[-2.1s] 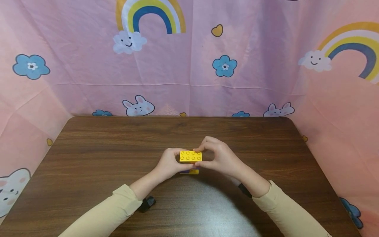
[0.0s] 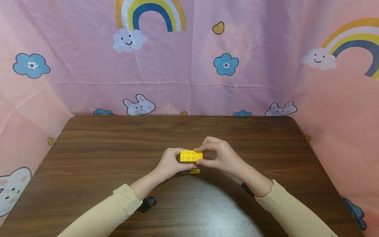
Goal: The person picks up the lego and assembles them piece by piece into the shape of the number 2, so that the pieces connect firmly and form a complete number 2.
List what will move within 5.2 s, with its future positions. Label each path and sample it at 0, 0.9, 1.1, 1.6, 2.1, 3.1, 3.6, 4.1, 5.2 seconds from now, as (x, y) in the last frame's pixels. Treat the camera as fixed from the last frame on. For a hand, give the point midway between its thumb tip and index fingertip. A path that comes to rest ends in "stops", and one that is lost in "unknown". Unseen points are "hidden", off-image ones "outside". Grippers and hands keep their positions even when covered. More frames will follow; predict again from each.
left hand: (190, 160) (190, 160) (190, 160) (189, 161) (189, 159) (185, 162) (181, 163) (178, 164) (179, 160)

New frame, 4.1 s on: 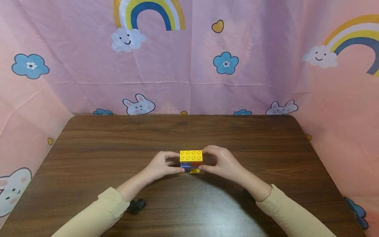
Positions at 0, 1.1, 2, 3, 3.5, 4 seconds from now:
multicolored lego number 2: (191, 162) (192, 159) (196, 156) (197, 153) stops
left hand: (178, 164) (179, 159) (182, 157) (183, 155) stops
right hand: (192, 162) (195, 157) (198, 153) stops

